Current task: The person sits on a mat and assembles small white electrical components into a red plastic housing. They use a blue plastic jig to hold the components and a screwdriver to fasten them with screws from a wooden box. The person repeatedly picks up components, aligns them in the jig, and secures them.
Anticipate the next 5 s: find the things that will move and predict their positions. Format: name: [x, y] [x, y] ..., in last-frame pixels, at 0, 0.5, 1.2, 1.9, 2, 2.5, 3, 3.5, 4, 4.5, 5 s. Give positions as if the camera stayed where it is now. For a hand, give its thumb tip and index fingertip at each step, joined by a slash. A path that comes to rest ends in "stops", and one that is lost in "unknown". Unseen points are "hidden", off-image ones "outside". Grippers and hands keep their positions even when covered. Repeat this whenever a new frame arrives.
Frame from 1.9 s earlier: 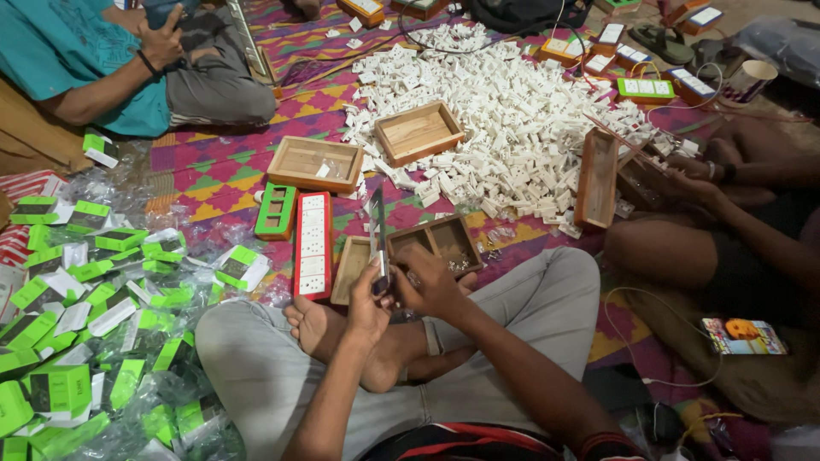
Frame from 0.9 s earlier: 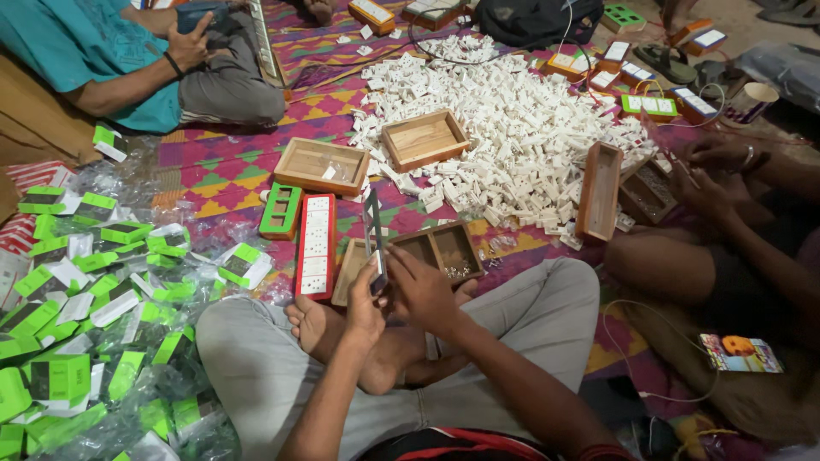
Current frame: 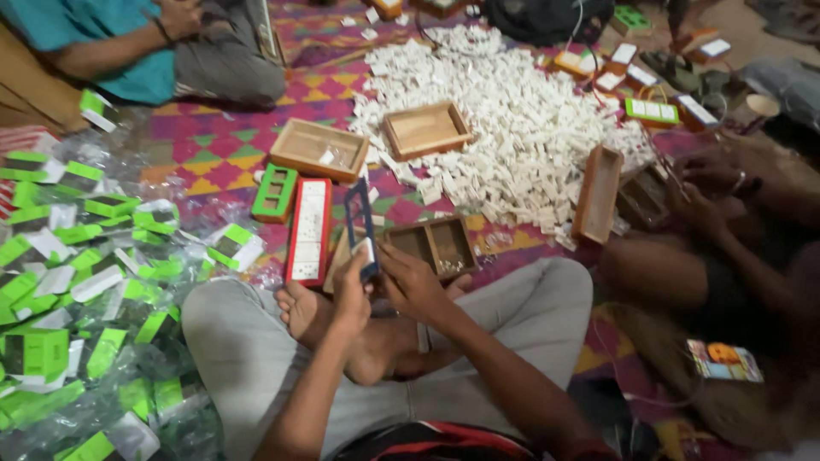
left hand: [360, 251]/[370, 255] [341, 251]/[352, 248] [347, 258]/[360, 263] [359, 261]/[368, 265] [357, 261]/[365, 269] [360, 264]/[364, 279] stops
right hand: [381, 279]/[371, 253] [423, 253]/[420, 242] [401, 273]/[391, 249] [452, 277]/[454, 273] [451, 279]/[450, 273] [446, 274]/[448, 267] [450, 272]/[452, 260] [455, 269]/[459, 264] [455, 264]/[450, 259] [490, 246]/[497, 238] [446, 276]/[443, 268]

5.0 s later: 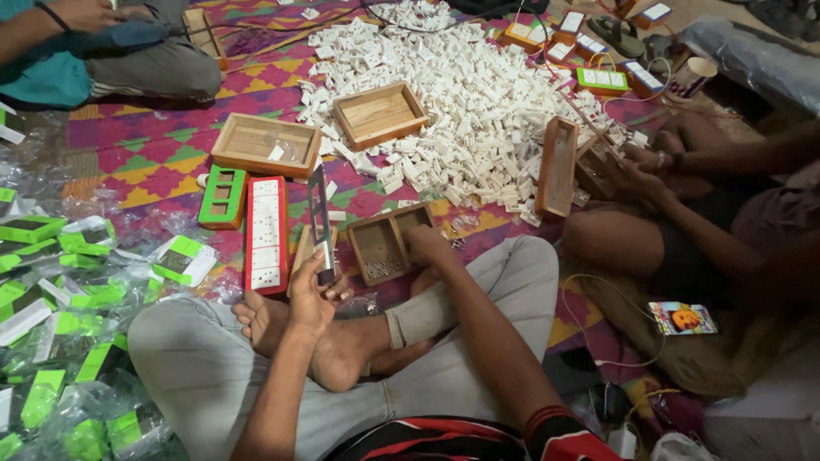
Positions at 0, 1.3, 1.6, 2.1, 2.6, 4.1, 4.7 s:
blue plastic faceplate with white socket: [320, 224] [347, 236] [345, 230] [343, 226] [345, 228] [339, 232] [328, 228]
left hand: [318, 251]/[322, 271] [336, 272]/[358, 274] [334, 268]/[361, 282] [336, 265]/[360, 274] [338, 266]/[362, 275] [334, 264]/[351, 274] [327, 263]/[346, 259]
right hand: [412, 255]/[408, 247] [363, 278]/[362, 264] [364, 278]/[363, 266] [364, 271]/[361, 259] [364, 269]/[366, 260] [385, 265]/[360, 251] [362, 288]/[343, 257]

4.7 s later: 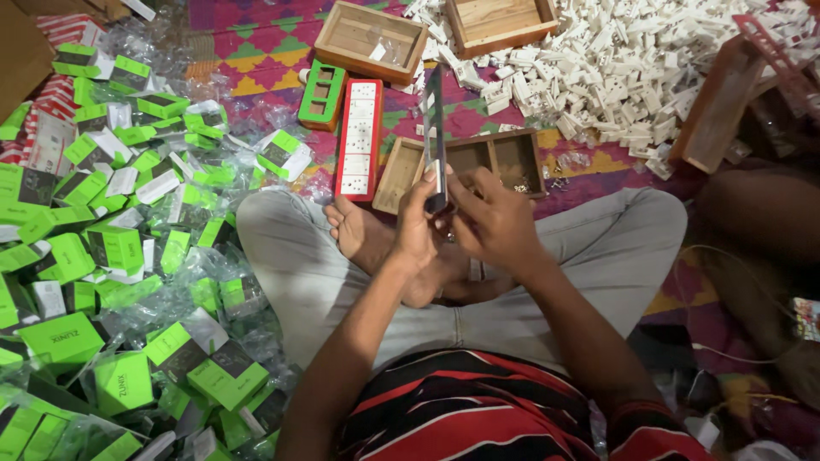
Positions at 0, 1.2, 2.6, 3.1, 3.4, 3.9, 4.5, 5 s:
blue plastic faceplate with white socket: [434, 138] [414, 123] [445, 135] [488, 153] [494, 154] [433, 124] [421, 127] [426, 130]
left hand: [427, 176]/[448, 175] [429, 170]/[436, 174] [453, 182]/[432, 178] [450, 183]/[437, 172] [451, 185]/[440, 174] [435, 167]/[418, 160] [437, 167]/[421, 157] [441, 171]/[426, 157]
right hand: [461, 209]/[446, 172] [462, 179]/[452, 167] [471, 175]/[466, 173] [471, 175]/[464, 183] [476, 172]/[471, 178] [515, 166]/[515, 169] [576, 157]/[581, 158] [530, 176]/[530, 169]

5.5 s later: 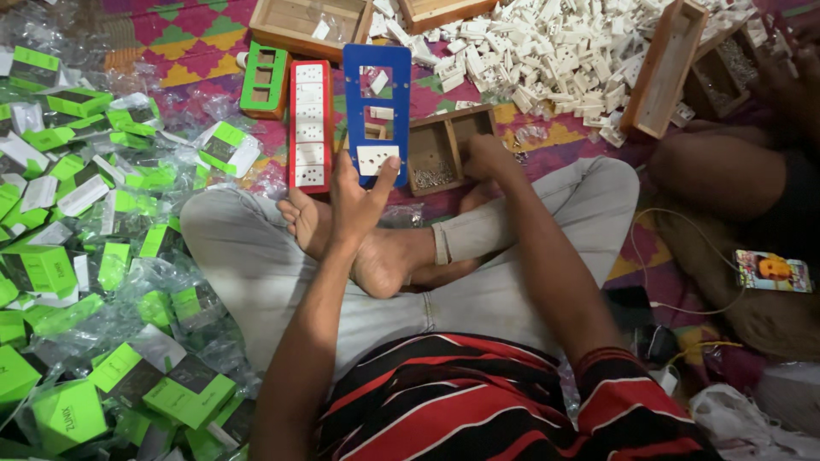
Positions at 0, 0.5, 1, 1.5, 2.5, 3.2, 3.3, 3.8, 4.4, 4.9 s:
blue plastic faceplate with white socket: [377, 117] [381, 115] [375, 114] [368, 112] [375, 111] [379, 109] [378, 107] [366, 115] [344, 111] [339, 110]
left hand: [394, 160]/[373, 146] [397, 159]/[374, 154] [390, 157]/[367, 137] [378, 154]/[364, 137] [384, 156]/[370, 156] [380, 153]/[367, 156] [373, 151]/[351, 137] [395, 155]/[380, 145] [346, 151]/[365, 156] [337, 155]/[358, 172]
right hand: [469, 165]/[466, 156] [419, 178]/[412, 167] [420, 152]/[427, 146] [416, 152]/[410, 143] [400, 166]/[396, 154] [402, 158]/[400, 147] [398, 160]/[397, 150] [420, 158]/[421, 149] [463, 166]/[459, 153] [465, 160]/[460, 152]

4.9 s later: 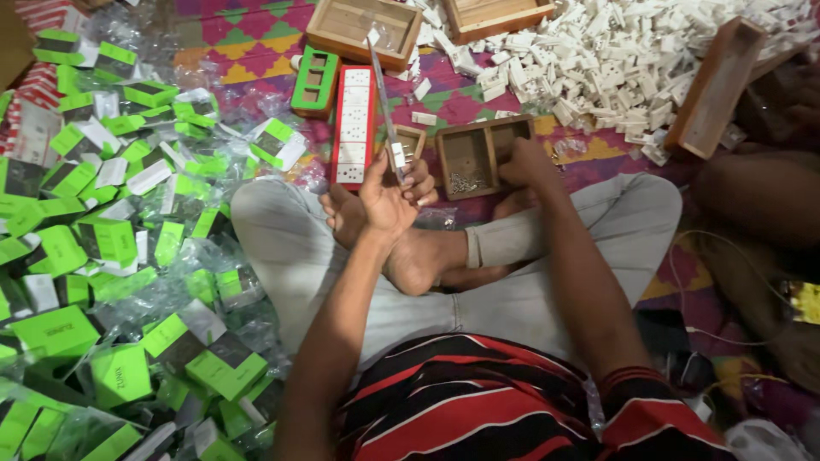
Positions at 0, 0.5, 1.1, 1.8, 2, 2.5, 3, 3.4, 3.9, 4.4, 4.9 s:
blue plastic faceplate with white socket: [387, 113] [388, 114] [389, 114] [396, 107] [393, 107] [395, 111] [396, 108] [396, 109] [396, 109] [415, 122] [428, 127]
left hand: [382, 155]/[400, 172] [382, 153]/[401, 174] [384, 154]/[402, 176] [387, 153]/[403, 176] [386, 152]/[402, 175] [389, 153]/[404, 176] [387, 154]/[403, 177] [387, 155]/[402, 177] [387, 155]/[404, 178] [405, 163]/[422, 176] [413, 170]/[431, 181]
right hand: [504, 168]/[500, 159] [509, 164]/[505, 153] [504, 153]/[519, 154] [505, 175]/[509, 178] [504, 173]/[508, 179] [503, 179]/[501, 171] [515, 156]/[515, 157] [512, 158]/[514, 158] [507, 154]/[506, 149] [456, 172]/[456, 157] [437, 182]/[436, 164]

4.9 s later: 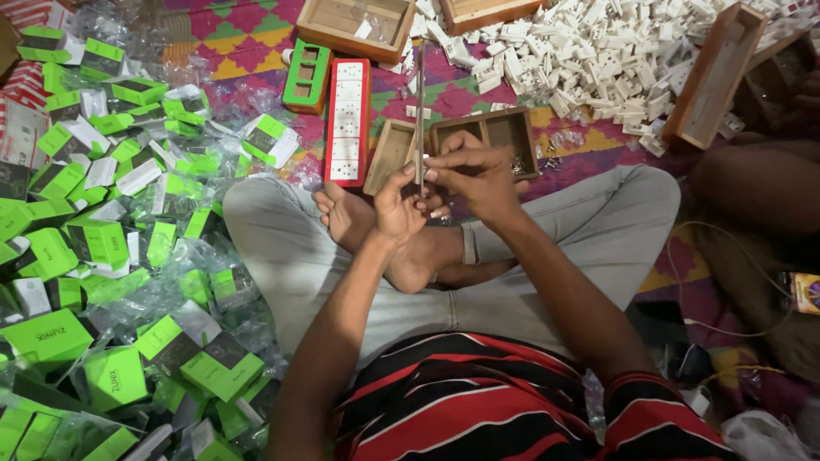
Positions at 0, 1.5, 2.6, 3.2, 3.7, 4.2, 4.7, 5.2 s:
blue plastic faceplate with white socket: [422, 122] [427, 124] [425, 121] [416, 113] [417, 119] [461, 150] [472, 169] [475, 184]
left hand: [408, 166]/[426, 177] [410, 163]/[430, 172] [409, 158]/[432, 158] [404, 156]/[418, 167] [410, 159]/[426, 159] [444, 185]/[432, 176] [454, 194]/[428, 185] [458, 205]/[430, 194]
right hand: [432, 178]/[430, 160] [433, 176]/[435, 163] [456, 171]/[446, 147] [443, 180]/[429, 144] [442, 183]/[430, 135] [539, 113]/[536, 104] [564, 134]/[574, 119] [559, 113]/[571, 109]

